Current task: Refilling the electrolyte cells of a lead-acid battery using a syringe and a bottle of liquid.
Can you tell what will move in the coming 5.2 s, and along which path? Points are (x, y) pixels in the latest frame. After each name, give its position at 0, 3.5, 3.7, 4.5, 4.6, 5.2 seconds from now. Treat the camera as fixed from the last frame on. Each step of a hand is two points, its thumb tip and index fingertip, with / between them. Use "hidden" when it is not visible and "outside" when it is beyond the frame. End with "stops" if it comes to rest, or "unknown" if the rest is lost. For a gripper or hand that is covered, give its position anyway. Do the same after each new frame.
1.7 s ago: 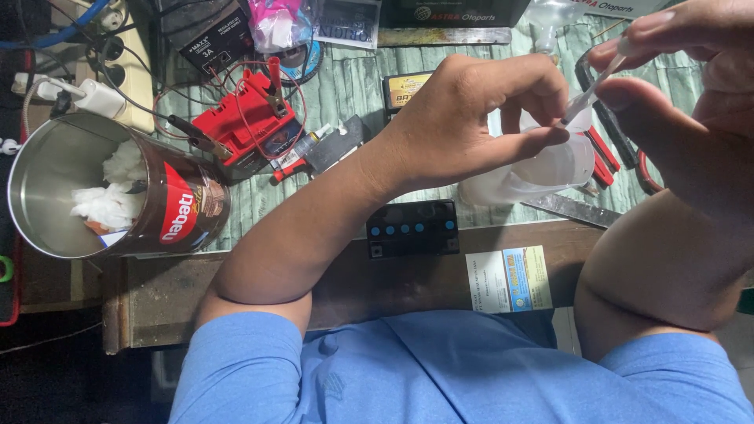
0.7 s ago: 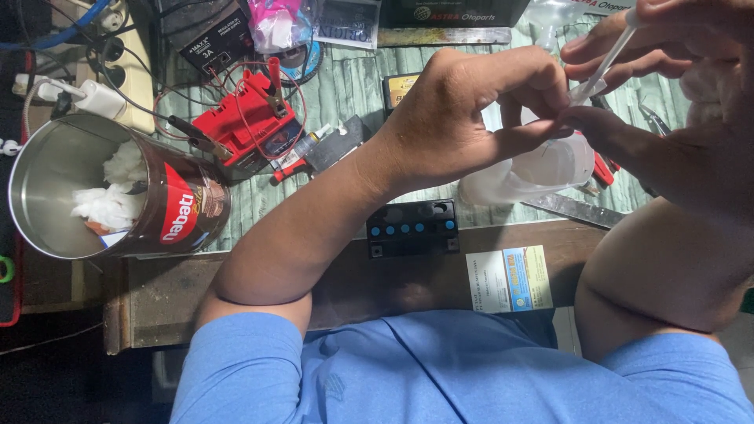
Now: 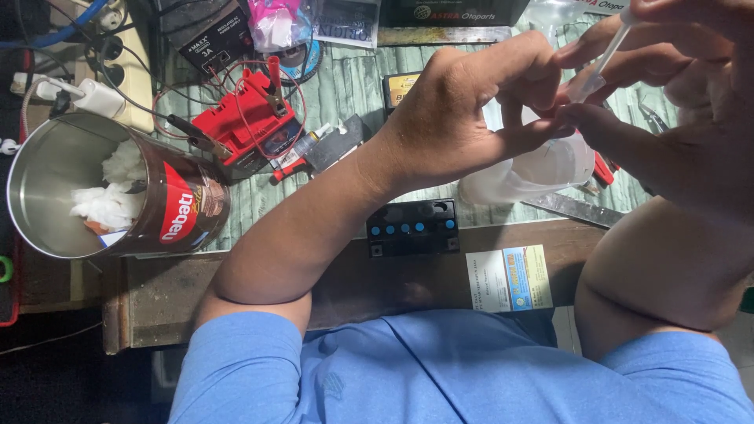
thin clear plastic syringe: (580, 93) (453, 202) (454, 200) (452, 203) (454, 202) (545, 185)
left hand: (570, 129)/(537, 108) (522, 48)/(483, 75) (518, 47)/(478, 74) (535, 81)/(492, 94) (541, 103)/(504, 101) (553, 174)/(550, 160)
right hand: (564, 112)/(642, 15) (456, 208)/(469, 203) (460, 211)/(469, 209) (452, 211)/(469, 202) (455, 209)/(474, 200) (541, 203)/(569, 165)

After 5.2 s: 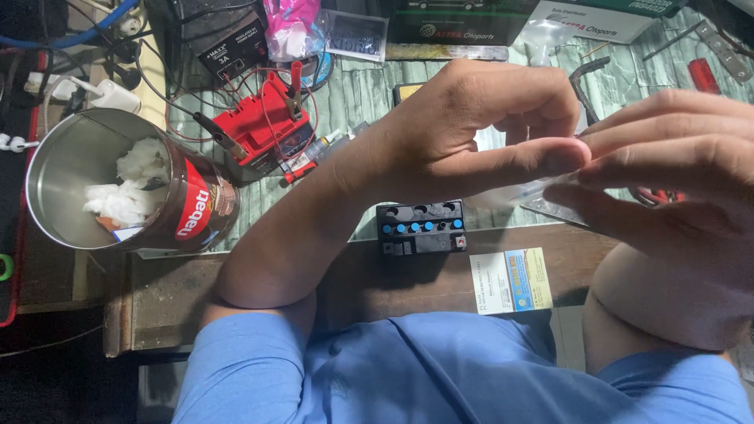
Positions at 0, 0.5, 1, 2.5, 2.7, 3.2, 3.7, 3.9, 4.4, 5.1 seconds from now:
thin clear plastic syringe: (554, 183) (596, 136) (595, 141) (588, 141) (590, 140) (590, 142) (586, 139) stops
left hand: (575, 160)/(564, 155) (584, 161)/(591, 128) (580, 160)/(586, 131) (586, 160)/(584, 142) (587, 163)/(585, 143) (588, 168)/(585, 142) (583, 164)/(581, 139) (576, 153)/(583, 120) (579, 154)/(583, 122) (583, 164)/(584, 135)
right hand: (549, 201)/(577, 163) (584, 158)/(633, 128) (576, 161)/(601, 142) (577, 154)/(585, 149) (587, 155)/(589, 141) (587, 157)/(588, 144) (583, 153)/(586, 138) (572, 136)/(581, 128) (580, 138)/(593, 118) (578, 141)/(592, 120)

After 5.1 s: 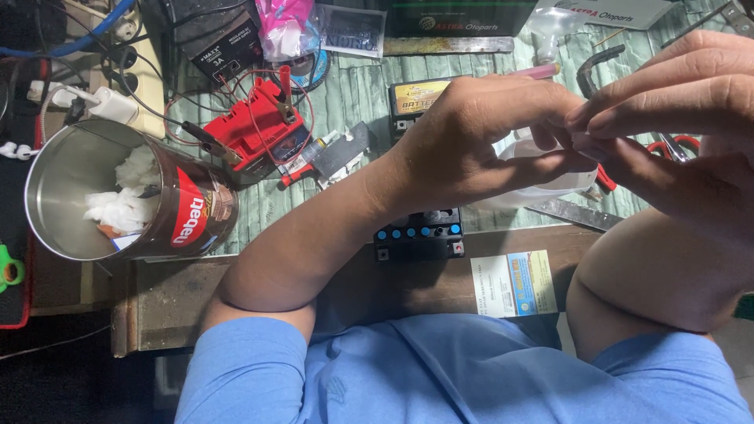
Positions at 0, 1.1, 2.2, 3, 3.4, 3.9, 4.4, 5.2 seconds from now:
thin clear plastic syringe: (582, 143) (583, 145) (568, 134) (564, 126) (564, 128) (566, 131) (568, 127) (612, 105)
left hand: (581, 171)/(582, 141) (585, 172)/(581, 149) (573, 153)/(570, 135) (561, 149)/(549, 134) (557, 148)/(548, 136) (557, 152)/(548, 141) (554, 148)/(551, 138) (512, 150)/(497, 131)
right hand: (579, 145)/(594, 123) (576, 145)/(592, 125) (567, 150)/(579, 115) (567, 112)/(581, 99) (572, 105)/(598, 100) (581, 101)/(607, 91) (582, 106)/(609, 79) (609, 100)/(654, 22)

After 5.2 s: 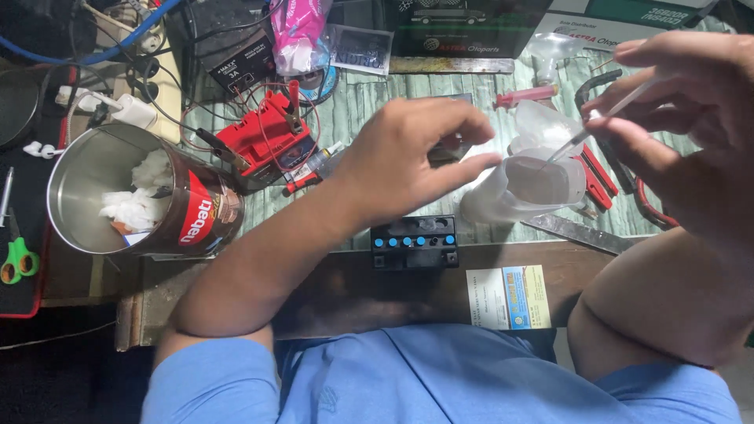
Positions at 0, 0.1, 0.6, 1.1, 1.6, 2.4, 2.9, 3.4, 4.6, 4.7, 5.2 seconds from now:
thin clear plastic syringe: (593, 127) (616, 117) (601, 196) (510, 235) (502, 239) (477, 237) (494, 249) (645, 171) (539, 144) (535, 141) (532, 135)
left hand: (498, 166)/(484, 147) (469, 202)/(462, 178) (412, 254)/(413, 214) (389, 233)/(412, 207) (378, 225)/(414, 206) (373, 226)/(415, 208) (378, 224)/(414, 209) (422, 223)/(417, 208) (534, 162)/(539, 145) (535, 164)/(541, 139) (527, 156)/(540, 135)
right hand: (591, 122)/(629, 54) (624, 108)/(645, 73) (649, 181)/(626, 169) (503, 242)/(577, 249) (493, 252)/(557, 236) (487, 237)/(513, 235) (518, 259)/(556, 266) (661, 162)/(647, 163) (548, 144)/(545, 129) (545, 141)/(541, 132) (537, 139)/(538, 127)

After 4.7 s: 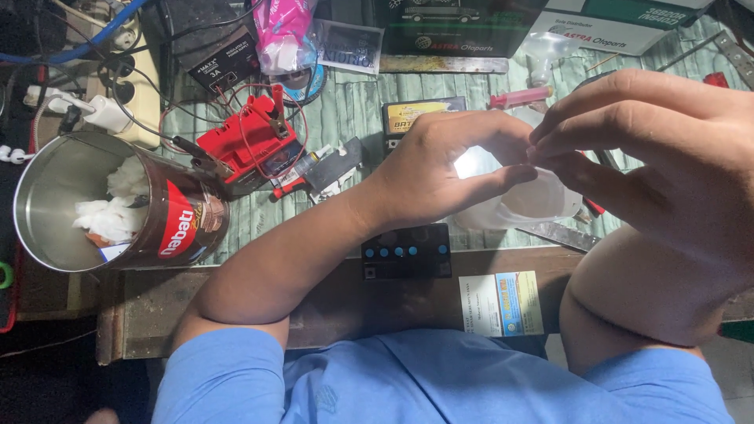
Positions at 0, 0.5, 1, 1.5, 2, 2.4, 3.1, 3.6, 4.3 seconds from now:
left hand: (531, 178)/(538, 152) (523, 168)/(536, 147) (523, 169)/(532, 148) (525, 171)/(525, 167) (526, 177)/(526, 171) (526, 177)/(525, 176) (523, 180)/(525, 168) (533, 191)/(532, 175) (532, 179)/(519, 164)
right hand: (543, 156)/(538, 146) (534, 153)/(535, 141) (531, 141)/(543, 129) (540, 129)/(559, 124) (538, 129)/(558, 138) (543, 132)/(565, 137) (549, 136)/(569, 138) (524, 171)/(534, 126) (527, 163)/(532, 82)

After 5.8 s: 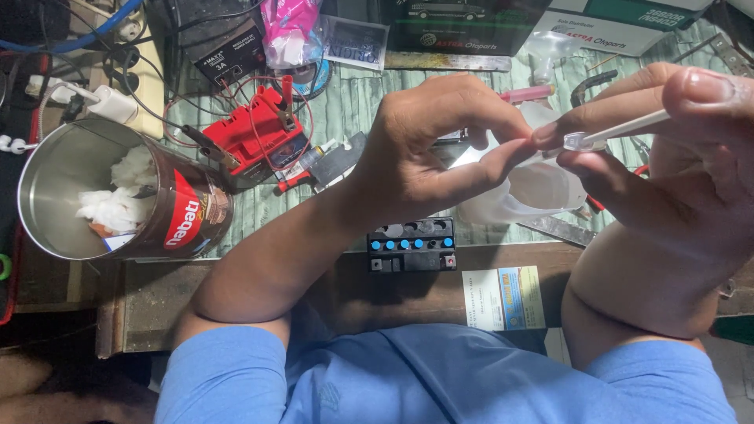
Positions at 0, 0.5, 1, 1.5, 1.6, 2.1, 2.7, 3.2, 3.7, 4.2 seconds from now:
thin clear plastic syringe: (575, 143) (519, 165) (493, 190) (484, 190) (482, 190) (460, 192) (450, 194) (444, 195) (438, 201) (440, 205)
left hand: (525, 153)/(528, 143) (504, 156)/(505, 144) (494, 201)/(468, 174) (485, 202)/(442, 192) (480, 202)/(440, 193) (467, 214)/(419, 198) (452, 212)/(420, 205) (444, 211)/(426, 206) (437, 210)/(439, 214) (438, 212)/(436, 216)
right hand: (563, 158)/(673, 86) (512, 181)/(565, 112) (489, 208)/(528, 139) (486, 203)/(500, 174) (489, 206)/(512, 154) (467, 216)/(477, 174) (455, 217)/(470, 164) (459, 217)/(465, 174) (453, 213)/(451, 188) (451, 211)/(452, 195)

